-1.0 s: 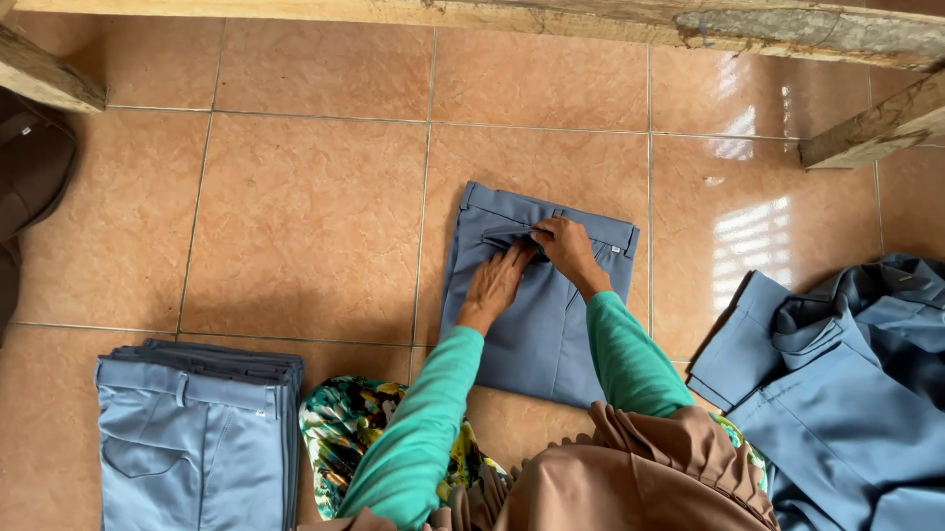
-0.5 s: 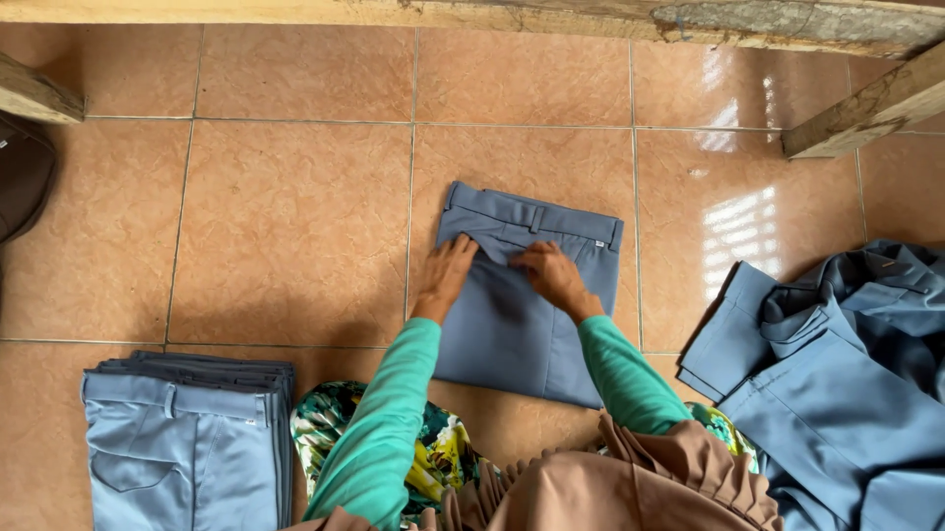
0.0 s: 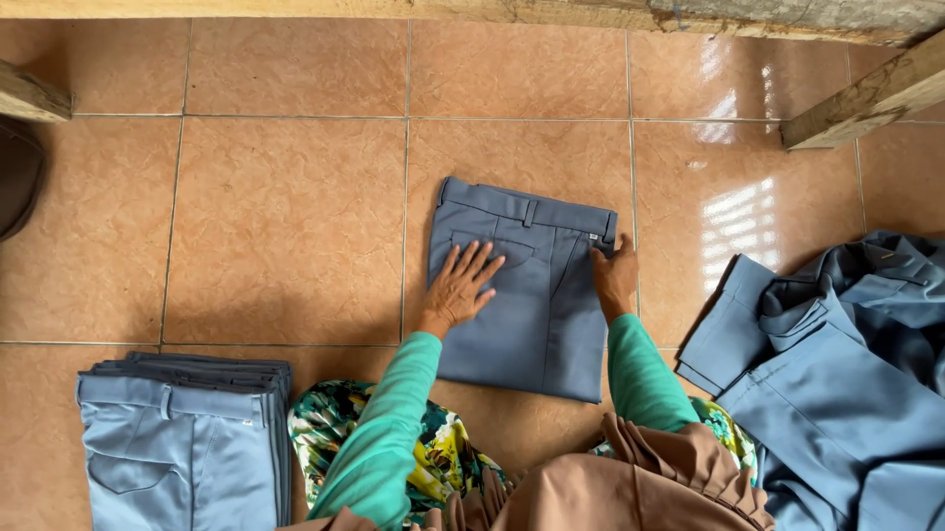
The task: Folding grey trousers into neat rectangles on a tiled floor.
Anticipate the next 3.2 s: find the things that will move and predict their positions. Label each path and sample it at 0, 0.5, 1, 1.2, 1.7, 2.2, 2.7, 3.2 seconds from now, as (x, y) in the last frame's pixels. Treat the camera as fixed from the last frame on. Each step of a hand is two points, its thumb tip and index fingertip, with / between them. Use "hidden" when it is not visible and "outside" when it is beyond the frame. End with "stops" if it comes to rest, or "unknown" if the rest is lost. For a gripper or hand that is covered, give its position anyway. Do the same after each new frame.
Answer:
folded grey trousers: (520, 291) (523, 289) (516, 290) (515, 304) (497, 351) (295, 424) (180, 481) (178, 489)
left hand: (495, 292)/(504, 258) (453, 264)/(434, 238) (539, 383)/(528, 389) (539, 383)/(516, 385) (484, 432)/(471, 414) (236, 529)/(238, 498) outside outside
right hand: (589, 251)/(620, 232) (602, 270)/(625, 254) (567, 364)/(577, 366) (543, 396)/(548, 396) (577, 320)/(585, 315) (337, 313)/(355, 277) (251, 414)/(275, 372) (267, 410)/(287, 359)

